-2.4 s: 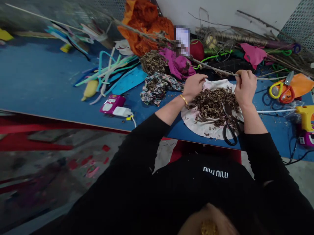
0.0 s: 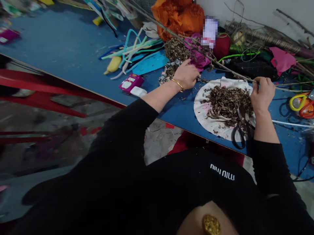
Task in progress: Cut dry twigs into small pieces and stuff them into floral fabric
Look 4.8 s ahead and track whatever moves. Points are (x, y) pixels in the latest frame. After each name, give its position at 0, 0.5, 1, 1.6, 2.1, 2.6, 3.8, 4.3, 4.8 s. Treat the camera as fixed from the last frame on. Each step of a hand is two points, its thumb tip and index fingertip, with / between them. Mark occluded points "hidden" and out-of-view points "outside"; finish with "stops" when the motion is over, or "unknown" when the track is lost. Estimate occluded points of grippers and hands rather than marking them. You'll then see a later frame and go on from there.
long dry twig: (210, 58) (209, 59) (211, 64) (214, 64) (213, 62) (213, 65) stops
ruffled floral fabric: (172, 72) (167, 65) (169, 71) stops
left hand: (194, 76)/(198, 76) (184, 69)/(190, 69) (196, 95)/(191, 84) (187, 107)/(171, 96) (213, 81)/(210, 70) (211, 86)/(213, 78) (198, 83)/(196, 85) (192, 77)/(188, 82) (198, 80)/(200, 81)

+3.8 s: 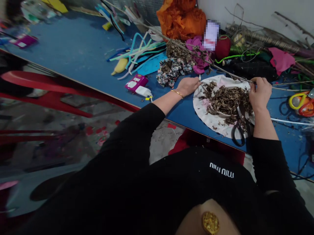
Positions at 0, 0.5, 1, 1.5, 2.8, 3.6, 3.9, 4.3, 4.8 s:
long dry twig: (213, 65) (214, 66) (216, 66) (215, 68) (220, 69) (222, 72) (220, 76) stops
left hand: (199, 83)/(198, 85) (194, 78)/(189, 82) (200, 80)/(201, 81) (195, 87)/(194, 88) (239, 73)/(236, 74) (243, 77)/(230, 87) (234, 82)/(225, 90) (229, 73)/(222, 86) (224, 78)/(214, 82)
right hand: (252, 85)/(249, 83) (252, 85)/(249, 82) (252, 85)/(250, 82) (252, 85)/(249, 83) (250, 83)/(247, 82) (249, 83)/(246, 83) (246, 84)/(243, 85) stops

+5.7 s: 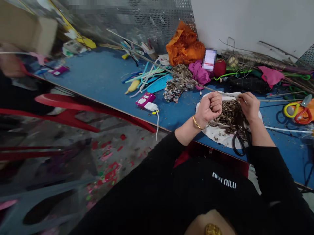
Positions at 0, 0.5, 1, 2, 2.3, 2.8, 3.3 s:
left hand: (217, 94)/(208, 99) (216, 98)/(211, 101) (220, 96)/(213, 99) (215, 99)/(211, 106) (202, 91)/(202, 93) (199, 94)/(199, 98) (203, 92)/(201, 95)

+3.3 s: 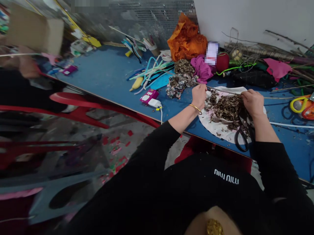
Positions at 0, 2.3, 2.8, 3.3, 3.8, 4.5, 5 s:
long dry twig: (223, 92) (228, 94) (228, 94) (226, 96) (228, 96) stops
black-handled scissors: (243, 132) (229, 106) (224, 99) (233, 99) (223, 103) (221, 99) (215, 94)
right hand: (242, 95)/(241, 97) (223, 110)/(230, 110) (217, 104)/(223, 104) (225, 102)/(229, 97) (217, 104)/(222, 100) (213, 103)/(220, 103) (209, 99)/(220, 99)

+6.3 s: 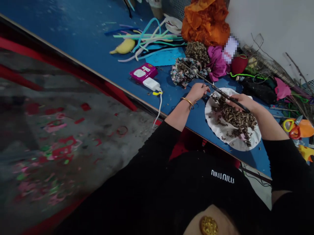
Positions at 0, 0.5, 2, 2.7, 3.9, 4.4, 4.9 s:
long dry twig: (233, 101) (233, 101) (233, 101) (231, 103) (245, 74) (270, 54) outside
black-handled scissors: (232, 100) (228, 98) (250, 136) (249, 140) stops
left hand: (207, 88)/(207, 93) (208, 89)/(209, 94) (206, 94)/(203, 93) (241, 128)/(242, 112) (235, 72)/(226, 78) unknown
right hand: (222, 103)/(228, 105) (217, 101)/(226, 103) (248, 142)/(253, 133) (258, 113)/(254, 113) (274, 86)/(266, 87) (307, 70)/(291, 71) outside

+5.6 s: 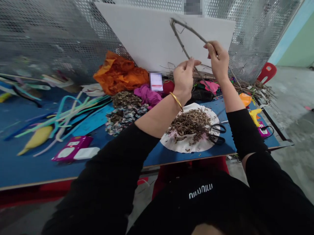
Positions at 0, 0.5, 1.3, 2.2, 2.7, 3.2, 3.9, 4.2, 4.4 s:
long dry twig: (179, 26) (180, 64) (207, 68) hidden hidden hidden hidden hidden hidden
black-handled scissors: (213, 133) (213, 133) (213, 133) (211, 129) (211, 130) (221, 130) (216, 125) (220, 126) (220, 126)
left hand: (190, 57)/(198, 63) (179, 61)/(188, 64) (198, 74)/(200, 75) (170, 114)/(172, 112) (175, 114)/(177, 112) unknown
right hand: (208, 41)/(203, 48) (195, 77)/(196, 68) (216, 72)/(216, 76) (211, 123)/(211, 117) (216, 135)/(210, 122) (220, 136)/(218, 124) (212, 130)/(215, 124) (198, 135)/(204, 127) (204, 133)/(203, 130)

